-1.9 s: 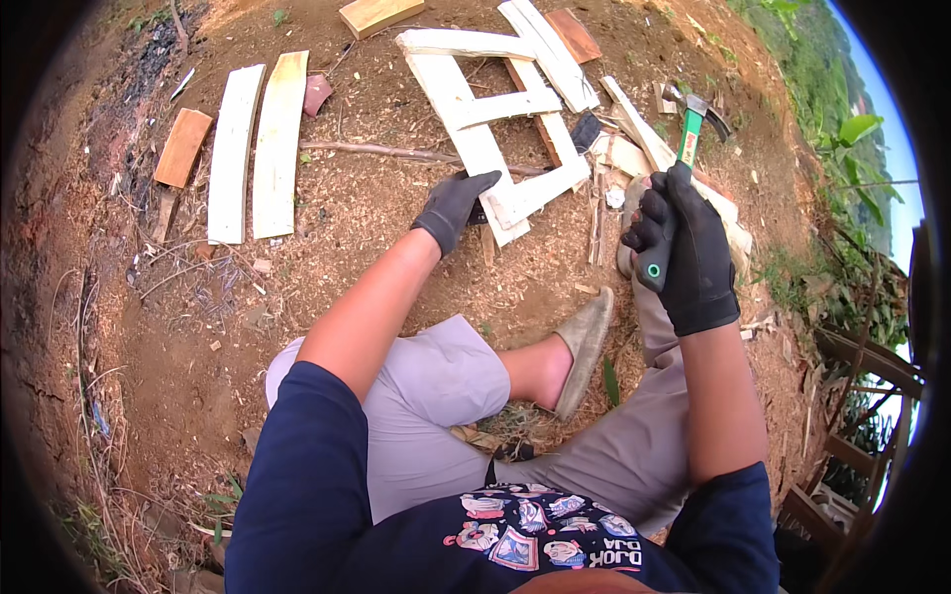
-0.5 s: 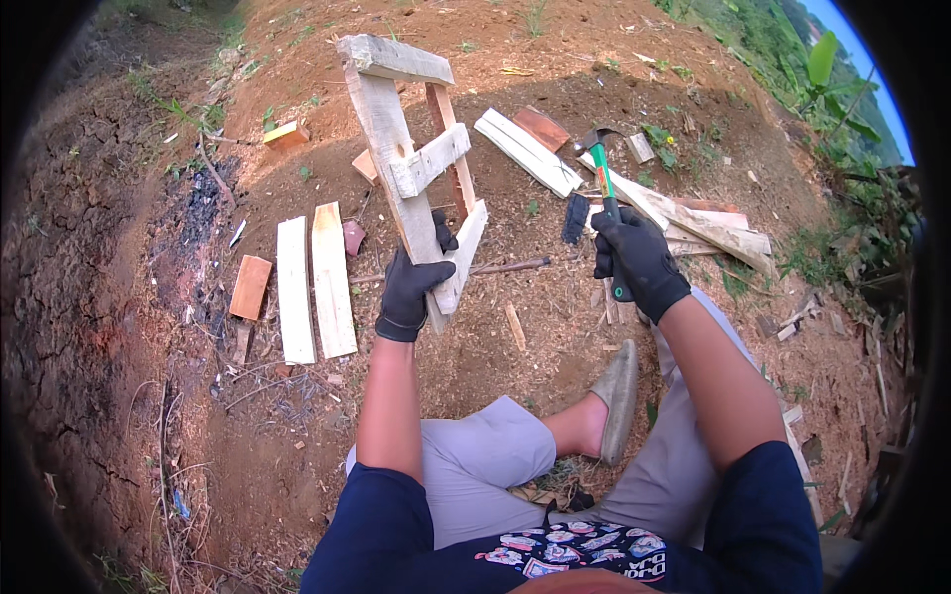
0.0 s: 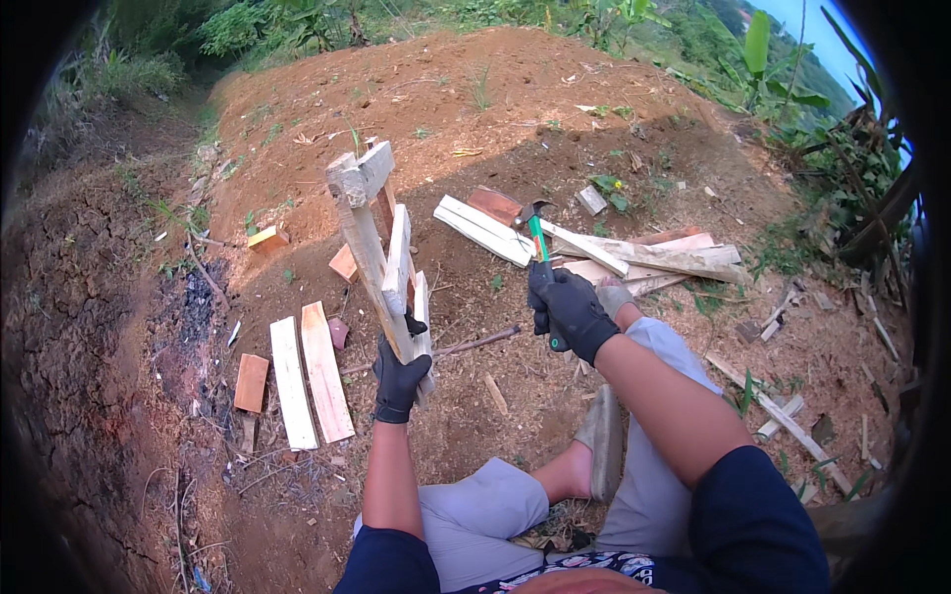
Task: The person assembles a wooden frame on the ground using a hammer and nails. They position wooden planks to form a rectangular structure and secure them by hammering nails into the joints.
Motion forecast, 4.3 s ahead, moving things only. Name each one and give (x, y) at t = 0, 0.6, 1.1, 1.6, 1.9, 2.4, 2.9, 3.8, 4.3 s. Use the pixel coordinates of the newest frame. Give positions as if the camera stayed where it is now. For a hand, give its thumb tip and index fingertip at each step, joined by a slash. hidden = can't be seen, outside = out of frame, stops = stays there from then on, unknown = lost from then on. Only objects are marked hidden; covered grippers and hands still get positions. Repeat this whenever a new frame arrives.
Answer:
wooden slatted frame: (386, 260) (430, 267) (391, 339) (384, 350) (370, 338) (382, 335) (380, 333) (381, 333) (362, 355)
green-handled claw hammer: (541, 249) (545, 249) (542, 248) (539, 254) (532, 258) (541, 256) (541, 259) (549, 279) (552, 279)
left hand: (425, 359)/(412, 325) (443, 358)/(444, 316) (318, 334)/(376, 293) (338, 314)/(363, 299) (376, 325)/(375, 310) (356, 320)/(375, 316) (341, 317)/(361, 297) (332, 316)/(359, 302) (252, 367)/(301, 340)
right hand: (531, 281)/(534, 288) (537, 281)/(540, 287) (540, 282)/(540, 286) (538, 285)/(538, 287) (530, 287)/(532, 289) (538, 280)/(540, 289) (535, 284)/(542, 290) (547, 287)/(545, 295) (554, 287)/(546, 295)

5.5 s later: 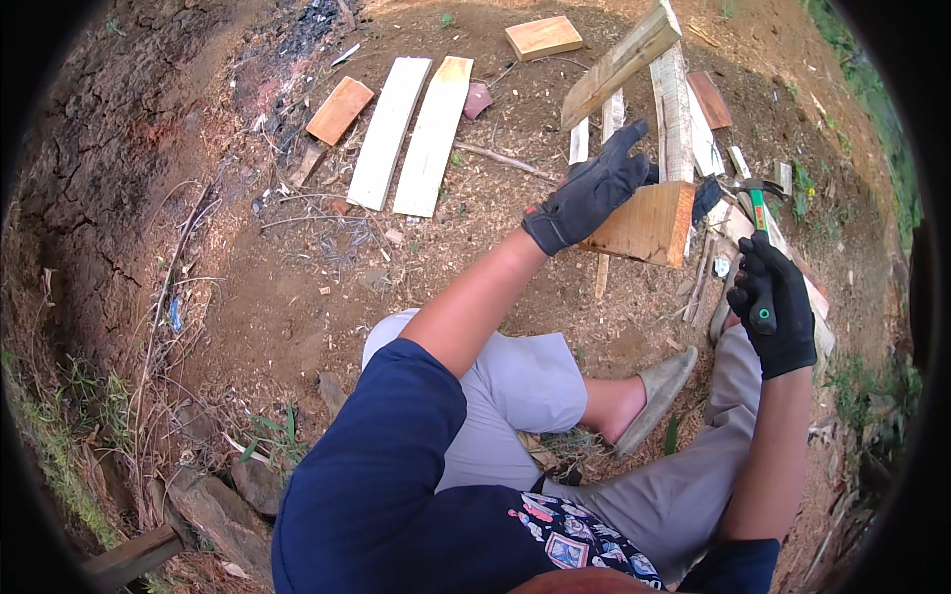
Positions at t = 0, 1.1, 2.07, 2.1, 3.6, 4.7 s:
wooden slatted frame: (646, 141) (638, 159) (594, 190) (592, 188) (650, 197) (650, 197)
pale plank with orange tapered end: (432, 137) (432, 137) (432, 137) (432, 137) (482, 145) (554, 187)
left hand: (644, 164)/(640, 129) (574, 117)/(588, 109) (521, 196)/(509, 190) (517, 197)/(504, 189) (497, 188)/(454, 174) (540, 220)/(530, 213)
right hand: (762, 236)/(747, 241) (767, 235)/(758, 240) (743, 233)/(741, 240) (741, 231)/(739, 238) (744, 231)/(734, 234) (762, 239)/(742, 235)

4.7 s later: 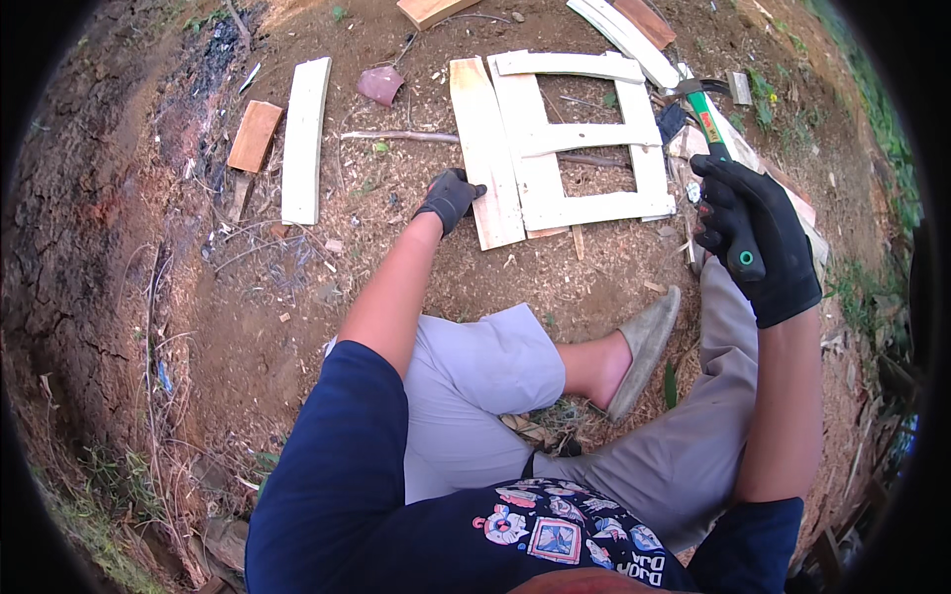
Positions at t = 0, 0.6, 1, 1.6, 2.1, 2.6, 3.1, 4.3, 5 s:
green-handled claw hammer: (715, 141) (706, 136) (704, 139) (726, 139) (726, 127) (718, 119) (669, 140) (554, 288) (560, 287)
white wooden plank: (303, 141) (303, 141) (303, 141) (317, 137) (340, 149) (365, 177) stops
left hand: (483, 188)/(473, 182) (485, 187)/(482, 181) (410, 135)/(359, 130) (338, 176)/(308, 176) (340, 190)/(330, 194) (363, 221)/(359, 230) (367, 197)/(341, 203) (484, 208)/(449, 193) (488, 212)/(455, 198)
right hand: (724, 164)/(699, 163) (708, 163)/(695, 169) (707, 164)/(692, 170) (725, 164)/(716, 168) (730, 157)/(708, 156) (731, 142)/(702, 143) (686, 195)/(697, 205) (581, 305)/(580, 295) (593, 301)/(591, 286)

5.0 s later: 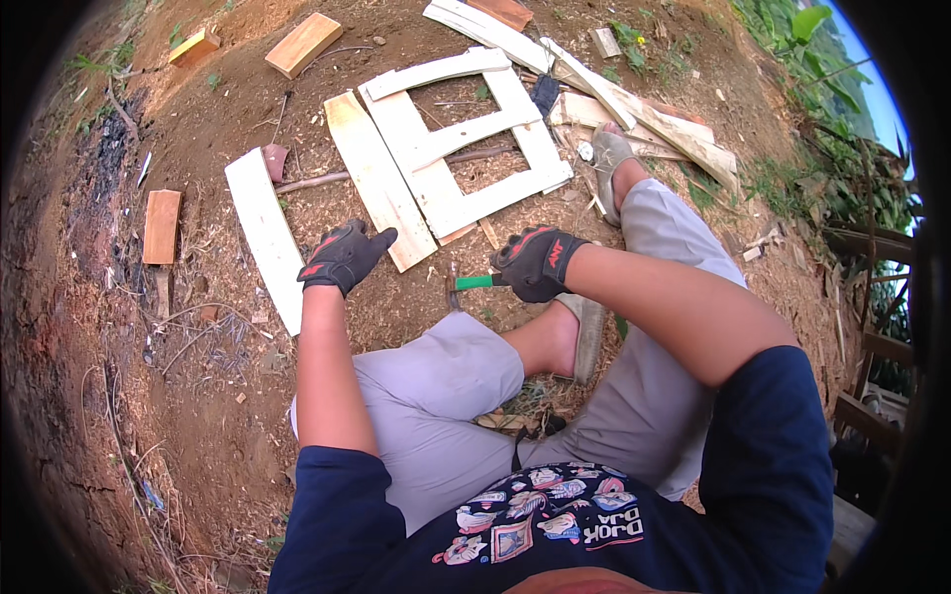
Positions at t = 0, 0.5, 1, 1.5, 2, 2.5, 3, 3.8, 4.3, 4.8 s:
wooden slatted frame: (468, 135) (468, 135) (468, 135) (468, 135) (468, 135) (468, 135) (470, 131) (344, 167) (323, 203) (326, 202)
green-handled claw hammer: (484, 281) (486, 281) (487, 280) (488, 281) (483, 285) (542, 271) stops
white wooden plank: (266, 238) (266, 238) (266, 238) (266, 238) (266, 238) (274, 239) (281, 233) (291, 249) stops
left hand: (393, 233)/(360, 231) (394, 233)/(361, 228) (395, 234)/(362, 229) (398, 235)/(362, 229) (301, 225)/(269, 234) (313, 251)/(255, 243) (313, 248)/(259, 241) (251, 206)/(270, 205) (246, 233)/(252, 252) (243, 232)/(254, 259)
right hand: (519, 281)/(514, 269) (526, 282)/(521, 278) (520, 279)/(515, 273) (520, 284)/(518, 275) (527, 280)/(526, 266) (532, 250)/(539, 221) (505, 210)/(498, 188) (372, 262)/(369, 250) (336, 295)/(329, 274) (379, 214)/(407, 180)

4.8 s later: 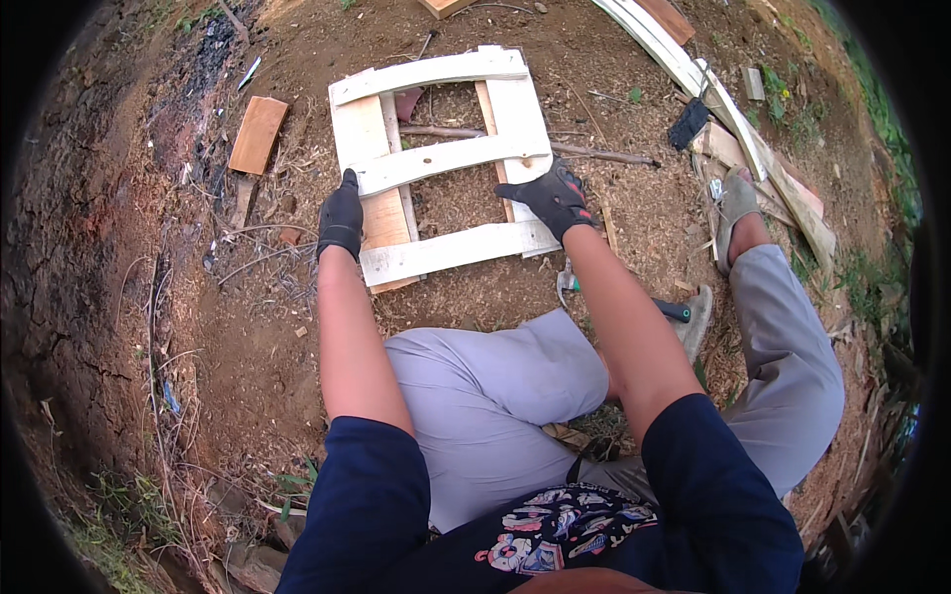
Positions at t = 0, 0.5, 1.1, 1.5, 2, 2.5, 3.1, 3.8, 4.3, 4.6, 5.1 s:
left hand: (348, 167)/(351, 196) (338, 173)/(345, 203) (358, 161)/(346, 166) (444, 210)/(433, 206) (487, 189)/(463, 195) (383, 149)/(350, 153) (387, 123)/(341, 133) (382, 124)/(319, 129) stops

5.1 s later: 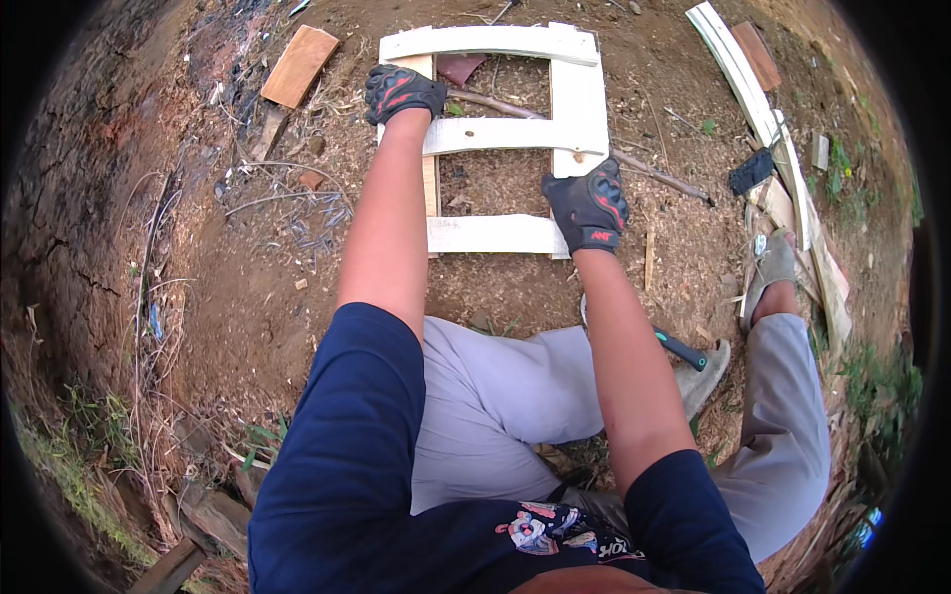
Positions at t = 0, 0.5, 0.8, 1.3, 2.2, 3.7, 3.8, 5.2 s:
wooden slatted frame: (495, 135) (498, 135) (490, 134) (496, 134) (492, 133) (623, 86) (649, 96) (683, 159)
left hand: (442, 87)/(379, 73) (446, 94)/(373, 70) (433, 96)/(367, 71) (446, 98)/(372, 71) (695, 223)/(657, 152) (735, 340)/(759, 295) (732, 342)/(754, 301) (661, 346)/(664, 324)
right hand: (555, 179)/(598, 165) (555, 176)/(599, 164) (550, 174)/(593, 161) (556, 178)/(600, 166) (569, 193)/(614, 150) (649, 107)/(641, 57) (668, 116)/(660, 68) (679, 174)/(686, 144)

